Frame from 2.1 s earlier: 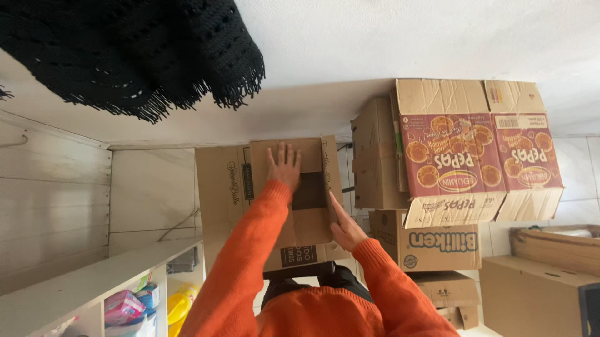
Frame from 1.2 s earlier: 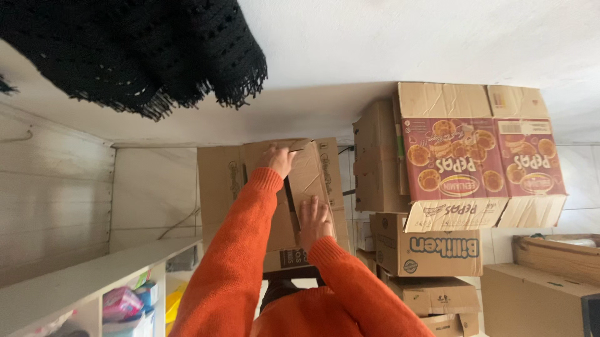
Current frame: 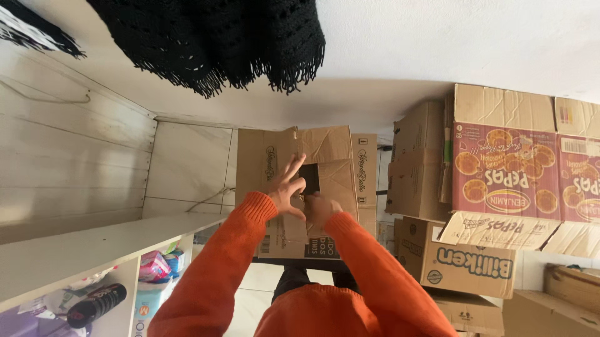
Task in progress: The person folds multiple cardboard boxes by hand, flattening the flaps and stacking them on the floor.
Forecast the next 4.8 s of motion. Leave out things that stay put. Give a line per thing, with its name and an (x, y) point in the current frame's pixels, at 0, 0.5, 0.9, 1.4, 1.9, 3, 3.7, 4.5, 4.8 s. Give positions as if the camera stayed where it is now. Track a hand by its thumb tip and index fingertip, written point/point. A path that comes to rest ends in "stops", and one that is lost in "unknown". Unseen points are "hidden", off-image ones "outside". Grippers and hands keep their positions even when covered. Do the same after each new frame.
small plain brown cardboard box: (317, 184) (312, 187) (318, 186) (320, 185) (333, 211) (512, 333) (508, 279) (512, 286) (512, 286)
red Pepas cardboard box: (527, 168) (527, 168) (527, 168) (527, 168) (527, 168) (527, 168) (527, 168) (527, 168) (535, 180)
left hand: (308, 224)/(298, 193) (308, 201)/(295, 184) (317, 195)/(319, 174) (312, 215)/(291, 205) (309, 221)/(283, 212) (453, 319)/(451, 281) (447, 277)/(462, 266) (463, 248)/(482, 221) (474, 230)/(470, 219)
right hand: (307, 212)/(306, 200) (319, 237)/(328, 232) (312, 227)/(310, 203) (341, 208)/(358, 195) (372, 234)/(374, 218) outside (455, 305)/(470, 308) (463, 300)/(455, 287) (489, 288)/(485, 276)

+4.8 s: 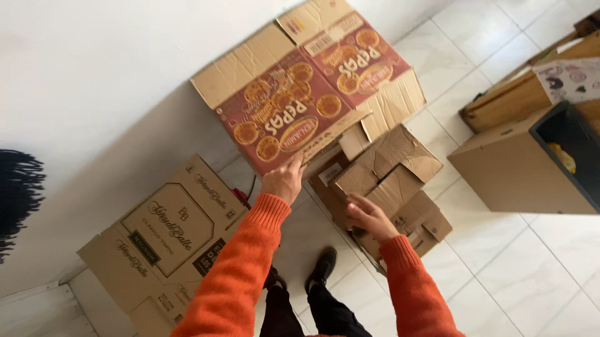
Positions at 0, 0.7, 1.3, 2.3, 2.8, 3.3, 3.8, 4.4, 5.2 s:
red Pepas cardboard box: (307, 94) (319, 104) (205, 181) (119, 251) (97, 290) (95, 302) (114, 286) (134, 278) (126, 286)
left hand: (307, 167)/(302, 160) (263, 205)/(263, 190) outside/(139, 325) outside outside outside (146, 308)/(89, 296) (135, 219)/(126, 204) (117, 276)/(126, 253)
right hand: (348, 204)/(352, 192) (377, 150)/(377, 145) (261, 195)/(263, 174) (199, 181)/(198, 175) (186, 214)/(212, 211) (162, 261)/(134, 214) (143, 289)/(137, 238) (147, 289)/(129, 229) (156, 295)/(150, 248)

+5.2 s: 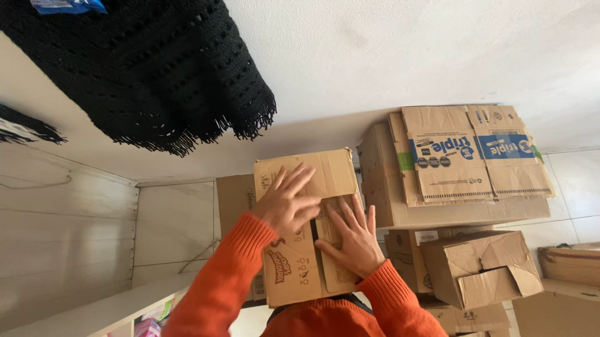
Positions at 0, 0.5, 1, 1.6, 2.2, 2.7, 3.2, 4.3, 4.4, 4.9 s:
red Pepas cardboard box: (311, 225) (307, 223) (308, 223) (307, 227) (306, 220) (309, 225) (332, 191) (311, 226) stops
left hand: (319, 214)/(319, 201) (300, 232)/(294, 221) (294, 227)/(289, 215) (299, 220)/(286, 207) (293, 210)/(287, 183) (276, 223)/(258, 208) (248, 228)/(278, 218) (282, 282)/(257, 250) (276, 272)/(257, 251) (267, 264)/(255, 249)
right hand: (314, 245)/(326, 207) (322, 245)/(302, 234) (285, 291)/(268, 254) (314, 258)/(310, 251) (306, 253)/(301, 231) (340, 204)/(336, 200) (390, 209)/(387, 197) (370, 199)/(363, 198) (369, 189)/(357, 181) (332, 190)/(336, 177)

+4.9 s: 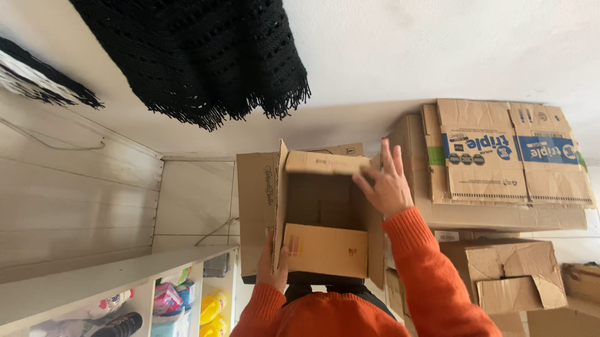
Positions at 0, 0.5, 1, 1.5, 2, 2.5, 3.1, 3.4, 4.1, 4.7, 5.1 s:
left hand: (284, 245)/(273, 229) (293, 258)/(285, 231) (324, 256)/(312, 227) (346, 169)/(336, 167) (343, 159)/(337, 163) (333, 204)/(332, 195) (310, 230)/(302, 206) (305, 211)/(288, 197) (300, 211)/(287, 186) (297, 225)/(263, 200) (303, 179)/(286, 161)
right hand: (356, 178)/(361, 166) (351, 209)/(343, 198) (354, 207)/(361, 176) (365, 210)/(359, 180) (333, 222)/(333, 197) (329, 230)/(329, 204) (318, 234)/(311, 225) (323, 246)/(331, 243) (345, 233)/(342, 220) (342, 238)/(362, 218) (355, 266)/(347, 271)

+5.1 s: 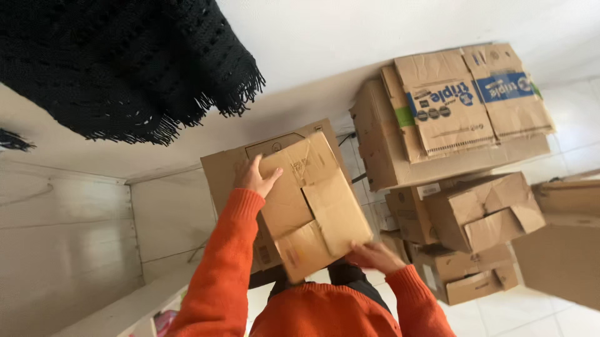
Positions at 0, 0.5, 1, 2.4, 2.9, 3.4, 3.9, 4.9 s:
red Pepas cardboard box: (312, 206) (316, 224) (409, 279) (507, 278) (506, 266) (509, 267) (525, 263) (525, 263)
left hand: (280, 170)/(257, 156) (284, 186)/(269, 180) (390, 238)/(369, 220) (487, 291)/(451, 271) (490, 275)/(449, 261) (477, 268)/(438, 250) (464, 208)/(463, 186) (429, 154)/(431, 134)
right hand: (351, 243)/(345, 248) (358, 232)/(372, 223) (464, 312)/(463, 309) (558, 270)/(559, 267) (551, 270)/(576, 282) (526, 267)/(562, 274) (463, 204)/(470, 186) (451, 154)/(450, 151)

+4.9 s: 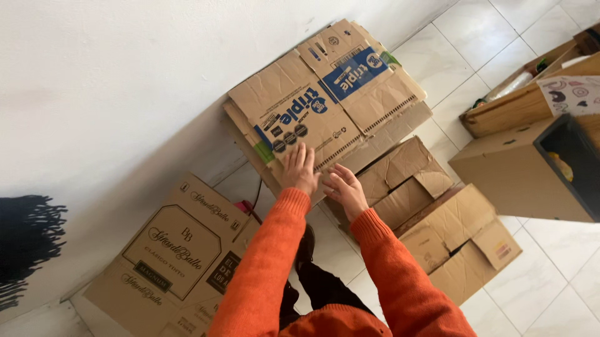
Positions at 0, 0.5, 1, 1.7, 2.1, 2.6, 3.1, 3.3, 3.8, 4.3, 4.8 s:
cardboard box with blue Triple label: (324, 95) (324, 95) (324, 95) (323, 97) (306, 119) (212, 213) (178, 316) (182, 313) (171, 321) (171, 315) (183, 301)
left hand: (319, 173)/(313, 150) (315, 174)/(309, 154) (317, 171)/(310, 150) (297, 166)/(304, 152) (262, 207)/(265, 185) outside/(157, 335) outside outside outside outside outside/(141, 335)
right hand: (332, 174)/(335, 164) (341, 159)/(340, 157) (343, 149)/(334, 150) (333, 158)/(333, 159) (349, 182)/(341, 190) (309, 223)/(308, 228) (233, 268)/(246, 272) (228, 273)/(237, 266) outside/(190, 316) (198, 323)/(141, 284) (201, 311)/(180, 283)

